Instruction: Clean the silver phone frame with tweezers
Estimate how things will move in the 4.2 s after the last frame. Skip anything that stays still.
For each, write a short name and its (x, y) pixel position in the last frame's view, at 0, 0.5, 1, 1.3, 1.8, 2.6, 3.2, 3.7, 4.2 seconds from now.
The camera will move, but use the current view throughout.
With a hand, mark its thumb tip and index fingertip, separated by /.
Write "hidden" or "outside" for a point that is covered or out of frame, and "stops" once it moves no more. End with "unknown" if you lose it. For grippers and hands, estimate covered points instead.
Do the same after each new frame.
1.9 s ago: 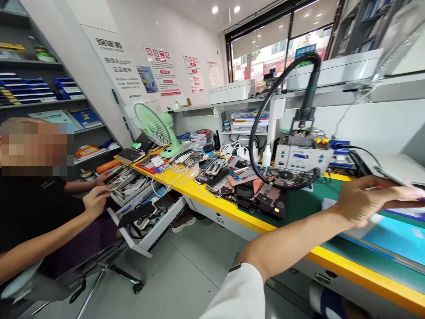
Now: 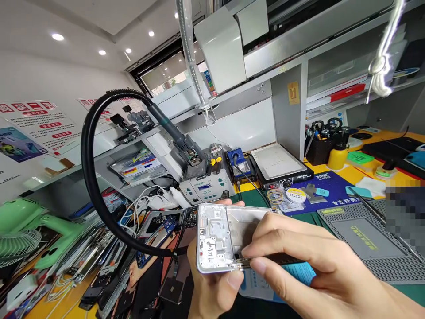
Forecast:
silver phone frame: (244, 237) (234, 239) (240, 233) (245, 231) (243, 234) (238, 235) (237, 237) (236, 241) (221, 211)
small thin flex cable: (240, 261) (243, 257) (245, 253) (246, 251) (247, 257) (248, 256) (248, 260) (248, 265) hidden
left hand: (237, 268)/(223, 207) (248, 286)/(229, 208) (242, 261)/(227, 206) (246, 256)/(227, 204) (249, 261)/(227, 207) (242, 259)/(219, 207) (244, 258)/(219, 208) (237, 264)/(214, 209) (210, 221)/(205, 201)

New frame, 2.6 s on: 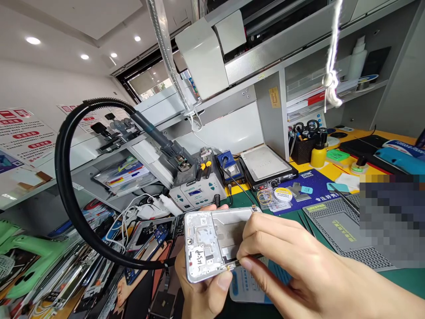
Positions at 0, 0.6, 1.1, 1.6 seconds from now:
silver phone frame: (224, 241) (224, 244) (224, 247) (209, 218)
left hand: (227, 266)/(206, 214) (229, 265)/(207, 215) (224, 271)/(203, 215) (198, 229)/(193, 209)
right hand: (249, 261)/(242, 273) (250, 261)/(243, 269) (248, 262)/(250, 272) (274, 175)/(273, 179)

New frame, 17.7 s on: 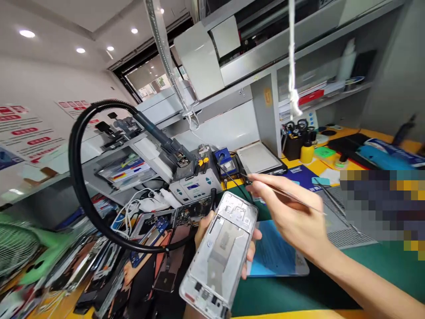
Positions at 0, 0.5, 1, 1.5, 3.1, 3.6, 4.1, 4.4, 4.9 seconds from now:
silver phone frame: (221, 254) (227, 249) (229, 244) (217, 253) (158, 293) (171, 287) (186, 265) (191, 242) (199, 217)
metal tweezers: (286, 194) (272, 200) (315, 232) (313, 260) outside hidden (372, 290) (317, 280) (313, 258)
left hand: (209, 210)/(259, 240) (223, 206)/(258, 251) (247, 268)/(246, 232) (237, 297)/(229, 216) outside/(201, 258) outside/(201, 243) (164, 290)/(210, 223) (181, 240)/(213, 212) (176, 229)/(206, 194)
right hand: (258, 188)/(250, 180) (244, 198)/(244, 192) (270, 203)/(275, 194) (273, 227)/(276, 219) outside unknown

